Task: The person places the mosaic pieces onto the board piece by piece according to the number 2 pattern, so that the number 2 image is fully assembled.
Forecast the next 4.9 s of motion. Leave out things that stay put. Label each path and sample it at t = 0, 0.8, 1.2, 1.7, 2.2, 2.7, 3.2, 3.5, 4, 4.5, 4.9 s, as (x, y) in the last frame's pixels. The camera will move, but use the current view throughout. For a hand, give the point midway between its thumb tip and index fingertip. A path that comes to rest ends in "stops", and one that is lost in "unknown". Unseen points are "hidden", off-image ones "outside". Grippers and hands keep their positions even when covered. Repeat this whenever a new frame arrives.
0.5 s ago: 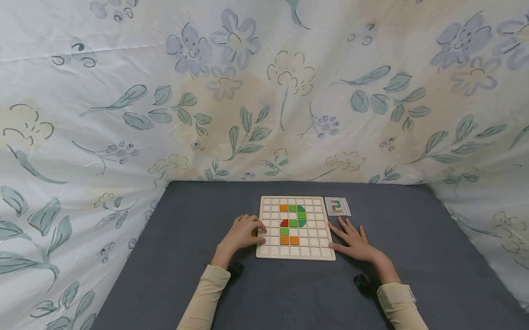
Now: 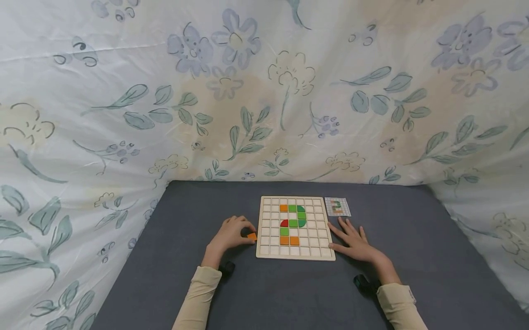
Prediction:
orange square mosaic tile: (252, 237) (252, 237) (251, 237) (253, 232) (260, 233) (271, 236) (282, 237) (289, 239) (296, 241) (301, 241) (304, 241)
left hand: (257, 238) (250, 239) (248, 238) (251, 235) (259, 235) (270, 236) (281, 238) (288, 240) (295, 242) (300, 244) (302, 243)

